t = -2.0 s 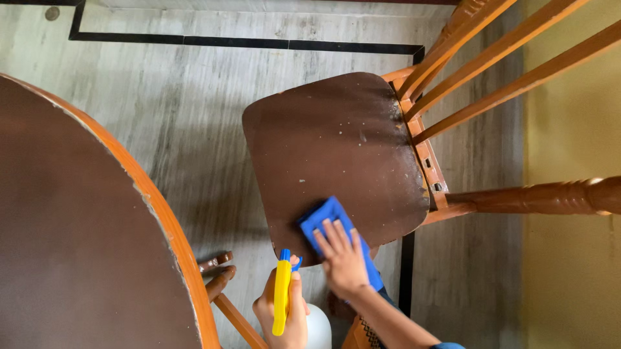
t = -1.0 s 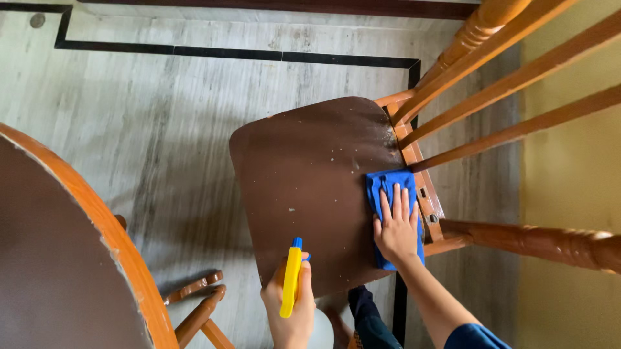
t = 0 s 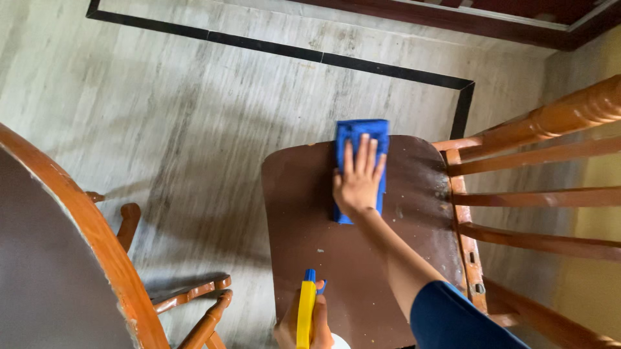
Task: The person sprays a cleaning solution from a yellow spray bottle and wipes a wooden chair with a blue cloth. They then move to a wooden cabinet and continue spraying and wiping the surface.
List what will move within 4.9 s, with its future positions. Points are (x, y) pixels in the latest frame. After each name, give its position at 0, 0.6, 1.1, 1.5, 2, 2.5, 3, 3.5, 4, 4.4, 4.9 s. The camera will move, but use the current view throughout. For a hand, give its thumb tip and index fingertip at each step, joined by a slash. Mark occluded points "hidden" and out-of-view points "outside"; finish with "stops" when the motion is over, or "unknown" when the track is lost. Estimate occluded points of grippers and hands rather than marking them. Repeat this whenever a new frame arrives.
spray bottle with yellow head: (309, 330) (289, 339) outside outside outside outside outside outside outside outside outside
blue cloth: (361, 167) (286, 223) (431, 215) (420, 281) (314, 330) (372, 341) (429, 311) (428, 271) (418, 207) (379, 173) (324, 248)
left hand: (318, 288)/(318, 273) (305, 298)/(307, 285) (335, 334)/(337, 320) outside outside outside outside outside (347, 324)/(348, 312) (320, 314)/(321, 297) (315, 332)/(318, 325)
right hand: (336, 170)/(352, 138) (272, 249)/(255, 222) (413, 224)/(418, 189) (398, 290)/(405, 257) outside/(291, 315) outside/(346, 334) (410, 316)/(415, 282) (406, 272)/(417, 241) (394, 211)/(408, 181) (352, 180)/(365, 148) (315, 272)/(296, 243)

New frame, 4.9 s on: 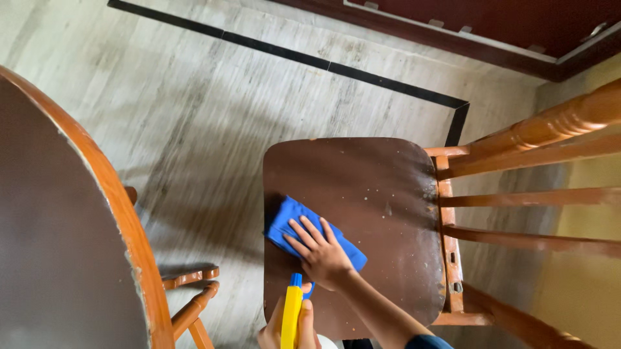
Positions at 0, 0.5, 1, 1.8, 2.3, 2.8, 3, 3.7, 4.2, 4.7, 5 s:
spray bottle with yellow head: (293, 330) outside outside hidden hidden hidden outside hidden hidden hidden hidden
blue cloth: (314, 237) (395, 287) outside hidden hidden hidden outside outside outside outside outside
left hand: (300, 302)/(303, 296) outside outside unknown
right hand: (304, 259)/(288, 229) (371, 294)/(383, 260) outside/(352, 320) unknown

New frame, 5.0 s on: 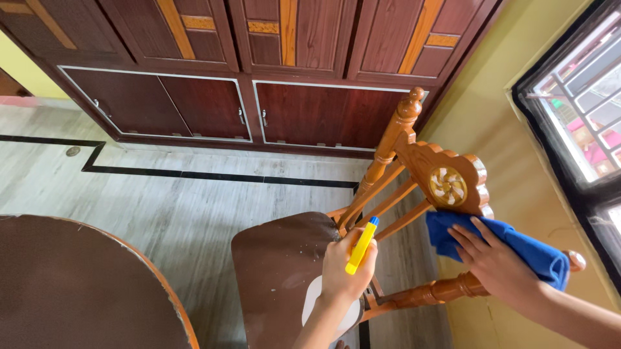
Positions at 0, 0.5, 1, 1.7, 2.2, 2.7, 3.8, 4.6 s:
spray bottle with yellow head: (347, 273) (345, 275) (345, 283) (358, 293) (351, 300) (342, 301) (321, 300) (310, 290)
blue cloth: (497, 245) (421, 160) (393, 202) (455, 160) (416, 177) (386, 209) (405, 188) (363, 224)
left hand: (372, 241)/(372, 241) (366, 241)/(364, 244) (364, 253)/(362, 252) (373, 258)/(368, 258) (359, 265)/(358, 269) (348, 274)/(344, 271) (335, 272)/(333, 268) (320, 267)/(318, 260)
right hand: (479, 270)/(461, 240) (408, 176)/(398, 160) (382, 211)/(373, 199) (461, 160)/(458, 136) (403, 187)/(396, 163) (375, 218)/(370, 200) (392, 203)/(389, 183) (354, 235)/(349, 213)

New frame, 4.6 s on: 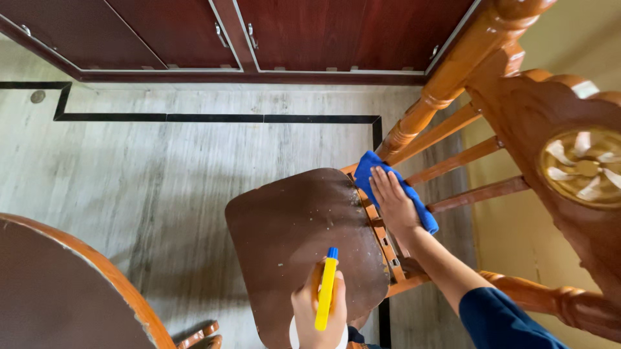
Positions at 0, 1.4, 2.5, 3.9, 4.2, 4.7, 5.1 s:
spray bottle with yellow head: (323, 312) (297, 312) (317, 320) outside outside outside outside
blue cloth: (393, 191) (527, 145) (590, 183) outside outside outside outside
left hand: (335, 276)/(333, 264) (308, 270)/(310, 258) (336, 277)/(340, 263) outside outside outside outside
right hand: (380, 205)/(374, 176) (494, 152)/(486, 109) (544, 213)/(518, 161) outside outside outside (573, 334)/(547, 288)

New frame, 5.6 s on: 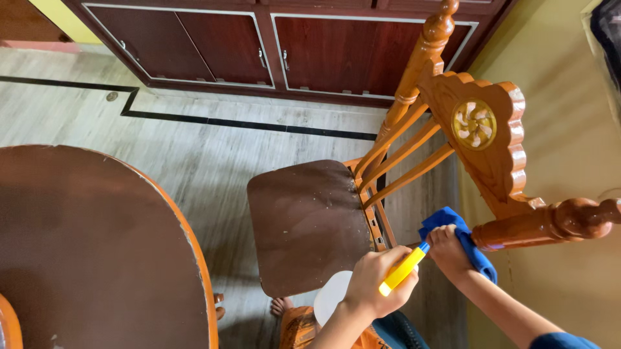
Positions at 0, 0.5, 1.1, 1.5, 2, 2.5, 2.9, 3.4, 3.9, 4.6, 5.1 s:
spray bottle with yellow head: (380, 285) (364, 271) (358, 257) (362, 183) (363, 172) (354, 192) (336, 201) (339, 215) (321, 230) (238, 312) outside
blue cloth: (458, 242) (538, 246) (455, 247) (414, 230) (440, 63) (426, 70) (425, 106) (503, 114) (493, 123) (305, 149) (292, 135)
wooden chair with brown seat: (361, 206) (361, 206) (361, 206) (361, 206) (361, 206) (361, 206) (361, 206) (361, 206) (354, 201) (266, 221) (262, 225)
left hand: (414, 269)/(414, 258) (399, 253)/(399, 246) (386, 234)/(387, 230) (383, 147)/(382, 151) (382, 138)/(381, 140) (369, 159)/(368, 151) (350, 165)/(350, 165) (356, 177)/(357, 179) (337, 193)/(339, 190) (236, 272)/(239, 260) (225, 322)/(228, 305)
right hand: (438, 246)/(438, 234) (501, 259)/(485, 222) (437, 255)/(435, 239) (413, 224)/(414, 214) (431, 79)/(435, 47) (406, 89)/(398, 67) (414, 128)/(404, 125) (482, 95)/(485, 66) (474, 118)/(480, 106) (289, 143)/(295, 116) (271, 130)/(287, 108)

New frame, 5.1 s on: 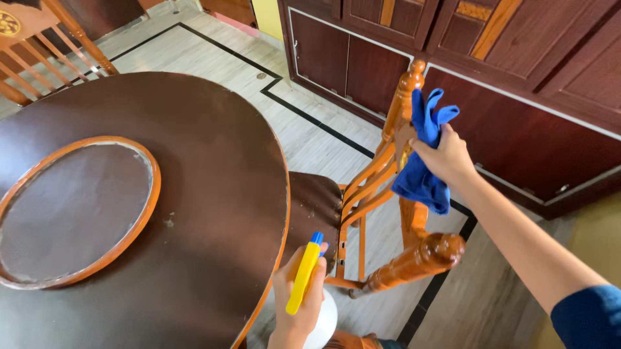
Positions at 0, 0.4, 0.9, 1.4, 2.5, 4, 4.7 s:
spray bottle with yellow head: (307, 294) (308, 329) (296, 321) outside (488, 264) (566, 297) (583, 288)
blue cloth: (425, 155) (431, 171) (428, 159) (435, 173) (497, 184) (441, 190) (449, 193)
wooden chair with brown seat: (342, 221) (340, 226) (337, 222) (344, 230) (383, 219) stops
left hand: (319, 260)/(324, 251) (326, 293)/(330, 283) (312, 288)/(316, 277) (360, 333)/(363, 319) (480, 224)/(462, 218) (532, 263)/(512, 257) (547, 250)/(530, 245)
right hand: (413, 142)/(431, 133) (408, 175)/(430, 154) (411, 165)/(428, 150) (425, 170)/(430, 162) (499, 176)/(483, 178) (438, 214)/(419, 208) (450, 212)/(432, 210)

